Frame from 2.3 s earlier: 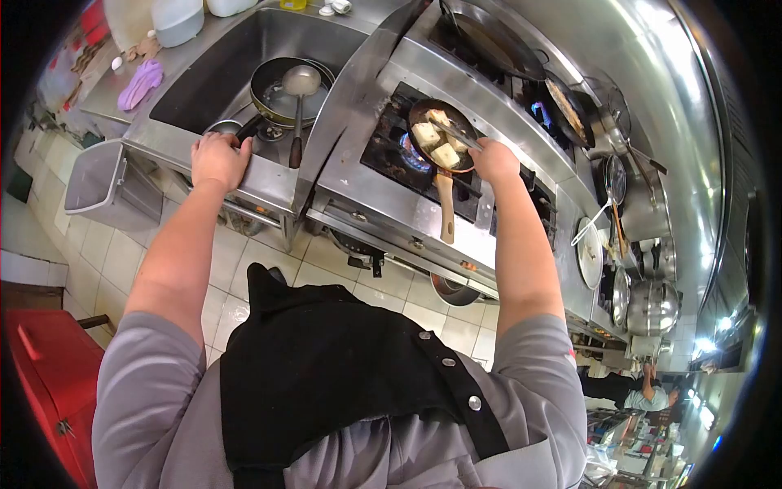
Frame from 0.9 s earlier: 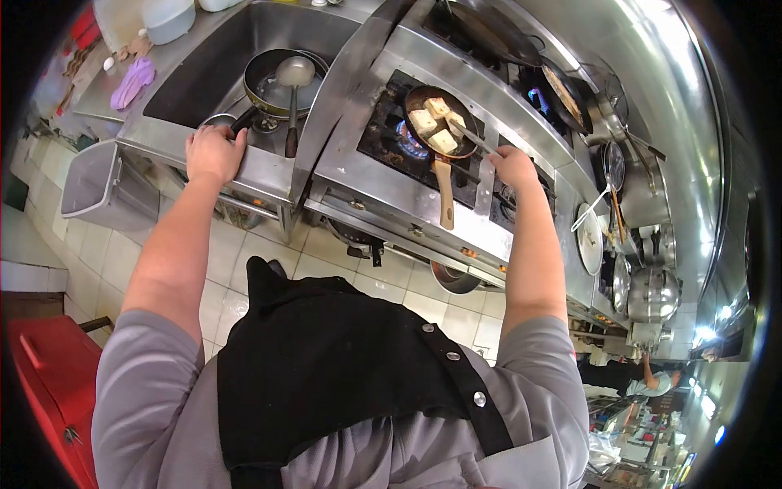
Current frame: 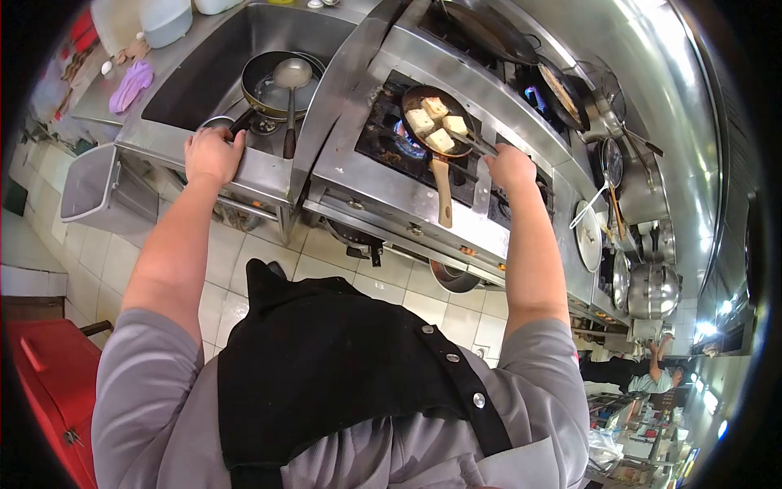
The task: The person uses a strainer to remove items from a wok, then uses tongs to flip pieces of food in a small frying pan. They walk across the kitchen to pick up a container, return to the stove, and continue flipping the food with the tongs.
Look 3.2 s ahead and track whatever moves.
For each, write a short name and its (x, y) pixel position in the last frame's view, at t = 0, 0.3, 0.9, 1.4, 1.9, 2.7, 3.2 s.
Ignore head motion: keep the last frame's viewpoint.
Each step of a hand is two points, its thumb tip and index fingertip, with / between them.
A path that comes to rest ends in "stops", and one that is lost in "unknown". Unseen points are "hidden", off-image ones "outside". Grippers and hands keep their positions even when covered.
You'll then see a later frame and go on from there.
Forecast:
metal tongs: (472, 142) (469, 139) (502, 171) (486, 207) (491, 203) (476, 251) (451, 301)
right hand: (486, 158)/(496, 154) (483, 156)/(495, 157) (496, 196)/(504, 197) (481, 228)/(495, 226) (488, 227)/(496, 231) (460, 274)/(460, 280) (435, 323)/(439, 329)

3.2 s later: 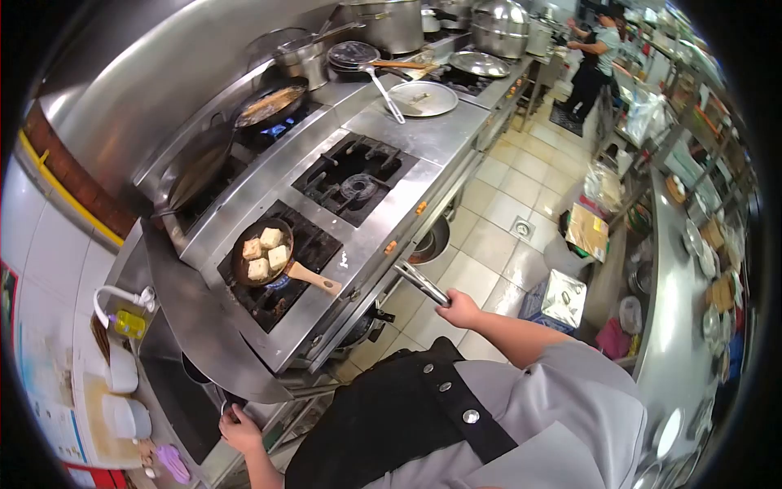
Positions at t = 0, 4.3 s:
metal tongs: (423, 285) (631, 367)
left hand: (234, 406)/(232, 413) (251, 404)/(239, 408)
right hand: (437, 308)/(447, 303) (634, 387)/(637, 390)

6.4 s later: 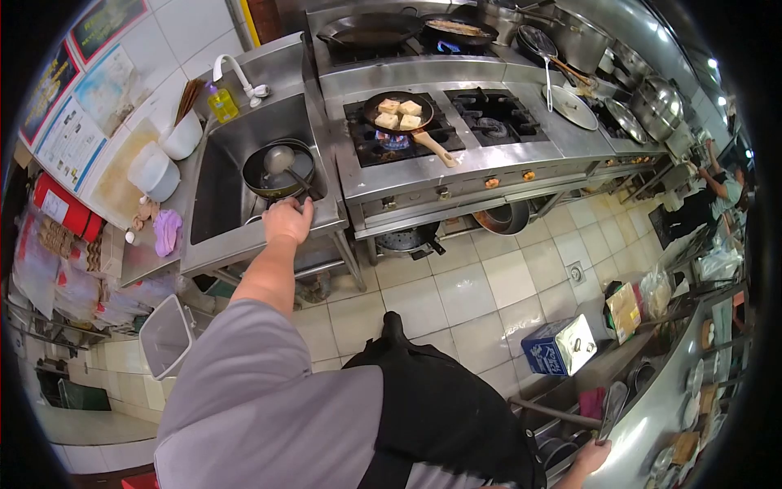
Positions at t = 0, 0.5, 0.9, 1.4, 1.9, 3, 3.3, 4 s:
metal tongs: (611, 412) (612, 412) (612, 411) (612, 411) (612, 413) (612, 411) (612, 413) (513, 181)
right hand: (596, 441)/(598, 445) (596, 440)/(598, 446) (597, 438)/(598, 446) (596, 440)/(598, 446) (597, 439)/(598, 446) (597, 439)/(597, 447) (596, 437)/(598, 446) (514, 215)/(515, 215)

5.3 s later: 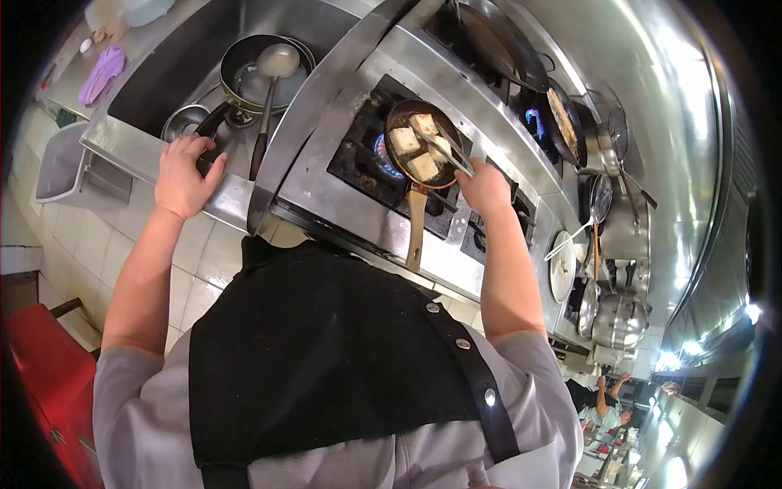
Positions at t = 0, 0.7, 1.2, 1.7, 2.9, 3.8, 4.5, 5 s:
metal tongs: (450, 152) (456, 163) (453, 161) (442, 140) (448, 127) (482, 152) (462, 178) (456, 181)
right hand: (459, 174)/(474, 163) (467, 165)/(457, 175) (463, 161)/(457, 176) (461, 160)/(474, 167) (473, 144)/(479, 134) (503, 174)/(511, 164) (472, 202)/(488, 190) (473, 196)/(460, 201)

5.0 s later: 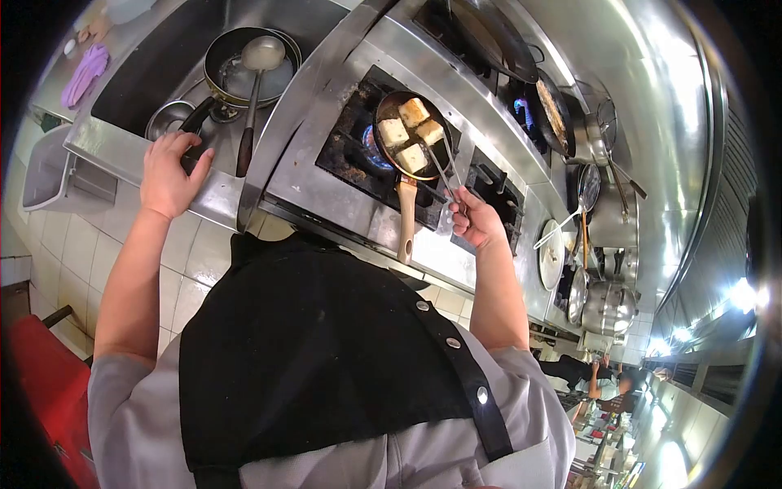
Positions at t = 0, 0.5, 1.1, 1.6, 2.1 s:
metal tongs: (446, 172) (447, 174) (455, 161) (439, 161) (422, 160)
right hand: (463, 187)/(450, 192) (467, 184)/(444, 193) (468, 198)/(476, 189) (445, 198)/(462, 184) (438, 187)/(452, 170)

